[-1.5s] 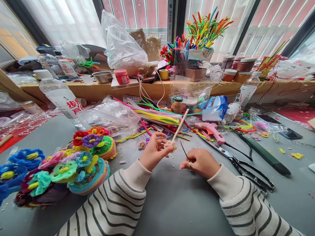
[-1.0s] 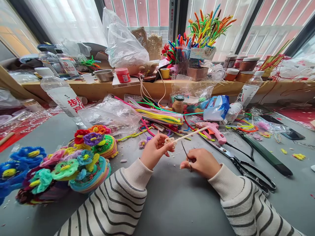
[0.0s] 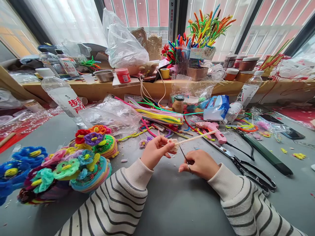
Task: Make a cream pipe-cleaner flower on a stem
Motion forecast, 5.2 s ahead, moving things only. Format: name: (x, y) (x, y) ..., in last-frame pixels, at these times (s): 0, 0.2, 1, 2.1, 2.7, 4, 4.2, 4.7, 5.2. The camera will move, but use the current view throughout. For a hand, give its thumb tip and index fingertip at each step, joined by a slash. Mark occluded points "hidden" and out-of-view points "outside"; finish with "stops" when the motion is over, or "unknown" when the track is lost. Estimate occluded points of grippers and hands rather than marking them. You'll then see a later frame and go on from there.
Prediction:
cream pipe-cleaner flower with stem: (179, 143) (178, 143) (179, 143) (179, 146) (178, 146) (180, 139) (180, 138) (180, 138) (171, 133)
small silver scissors: (186, 159) (186, 159) (186, 160) (186, 159) (186, 158) (186, 157) (187, 157) (188, 156) (193, 150)
left hand: (176, 144)/(170, 145) (176, 144)/(170, 145) (175, 144)/(169, 144) (175, 143)/(172, 143) (175, 142)/(172, 142) (176, 143)/(170, 142) (176, 144)/(170, 142) (176, 143)/(170, 142) (167, 136)/(167, 135)
right hand: (177, 168)/(190, 169) (177, 167)/(192, 168) (179, 169)/(193, 175) (177, 169)/(192, 169) (177, 169)/(191, 168) (177, 164)/(190, 167) (177, 163)/(191, 167) (179, 160)/(192, 169) (186, 150)/(193, 158)

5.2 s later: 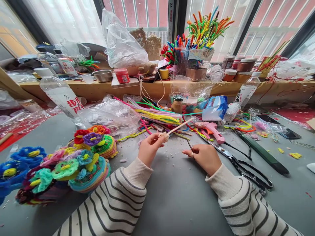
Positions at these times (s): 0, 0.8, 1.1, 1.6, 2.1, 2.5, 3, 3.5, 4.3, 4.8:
cream pipe-cleaner flower with stem: (170, 133) (176, 129) (177, 129) (178, 129) (178, 135) (184, 140) (181, 141) (182, 143) (177, 143) (178, 147)
small silver scissors: (191, 149) (188, 158) stops
left hand: (166, 136)/(166, 135) (172, 132)/(173, 132) (170, 133)/(173, 133) (172, 134)/(174, 133) (173, 138)/(172, 138) (181, 149)/(180, 147) (178, 145)/(178, 147) (166, 132)/(164, 133) (171, 137)/(171, 138) (176, 143)/(177, 144)
right hand: (184, 150)/(191, 158) (183, 143)/(185, 145) (133, 188)/(138, 187) (123, 210)/(127, 206) (184, 141)/(184, 150) (179, 145)/(179, 150) (185, 141)/(183, 137) (185, 140)/(184, 143) (201, 131)/(198, 148) (177, 149)/(176, 154)

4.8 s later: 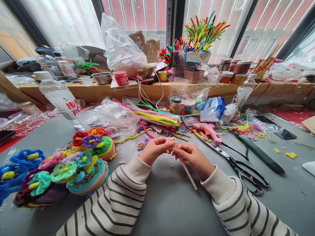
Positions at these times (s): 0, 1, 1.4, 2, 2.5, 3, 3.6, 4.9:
cream pipe-cleaner flower with stem: (176, 149) (174, 152) (173, 152) (174, 152) (172, 155) (173, 157) (174, 156) (172, 159)
left hand: (174, 144)/(175, 146) (172, 143)/(174, 144) (172, 142)/(173, 142) (173, 141)/(172, 145) (174, 144)/(173, 148) (176, 148)/(171, 152) (176, 146)/(172, 152) (179, 151)/(176, 153)
right hand: (175, 150)/(174, 156) (176, 152)/(173, 153) (176, 151)/(174, 153) (179, 145)/(177, 147) (181, 150)/(176, 145) (180, 151)/(174, 150) (181, 148)/(177, 145) (180, 151)/(176, 147)

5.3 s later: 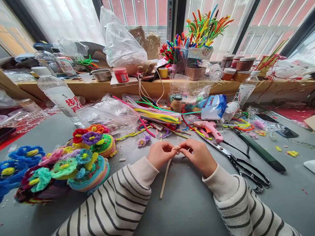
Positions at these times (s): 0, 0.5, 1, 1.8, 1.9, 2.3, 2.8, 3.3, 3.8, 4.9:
cream pipe-cleaner flower with stem: (172, 157) (174, 145) (170, 141) (170, 144) (170, 143) (175, 137) (175, 135) (179, 139) (177, 138) (181, 136)
left hand: (180, 152)/(177, 152) (177, 142)/(178, 144) (179, 145)/(178, 143) (179, 147)/(178, 147) (180, 147)/(177, 146) (180, 145)/(178, 144) (179, 145)/(178, 145) (180, 148)/(179, 147) (180, 147)/(178, 148) (181, 147)/(183, 143)
right hand: (181, 150)/(177, 149) (182, 143)/(182, 144) (179, 146)/(180, 143) (180, 147)/(175, 141) (181, 147)/(176, 144) (181, 145)/(178, 143) (180, 146)/(178, 142) (181, 146)/(179, 145) (181, 146)/(179, 147) (184, 144)/(182, 143)

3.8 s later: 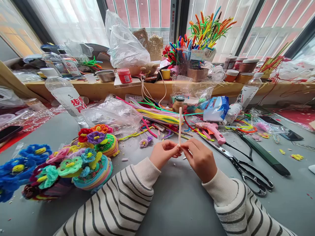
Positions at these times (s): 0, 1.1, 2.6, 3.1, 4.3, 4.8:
cream pipe-cleaner flower with stem: (180, 139) (184, 137) (186, 144) (187, 146) (186, 140) (172, 141)
left hand: (183, 148)/(180, 148) (183, 148)/(186, 144) (185, 153)/(184, 146) (183, 154)/(182, 148) (180, 147)/(185, 143) (176, 140)/(178, 140)
right hand: (183, 147)/(181, 148) (187, 145)/(184, 144) (186, 143)/(184, 144) (188, 145)/(189, 146) (191, 147)/(189, 144) (186, 149)/(184, 137)

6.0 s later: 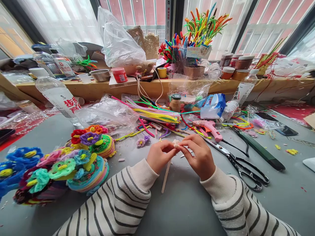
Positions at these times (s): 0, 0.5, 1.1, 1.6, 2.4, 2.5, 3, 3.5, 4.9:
cream pipe-cleaner flower with stem: (174, 147) (172, 143) (171, 141) (173, 149) (172, 151) (172, 151) (172, 152) (172, 151) (174, 147)
left hand: (181, 150)/(179, 152) (176, 143)/(176, 142) (174, 141)/(176, 143) (179, 147)/(181, 150) (178, 148)/(180, 153) (179, 149)/(180, 154) (178, 148)/(180, 154) (179, 147)/(179, 154) (177, 149)/(173, 159)
right hand: (182, 147)/(178, 146) (176, 150)/(176, 145) (175, 151)/(175, 154) (184, 144)/(181, 141) (182, 146)/(179, 146) (182, 146)/(179, 146) (182, 147)/(179, 147) (184, 146)/(179, 144) (182, 146)/(178, 145)

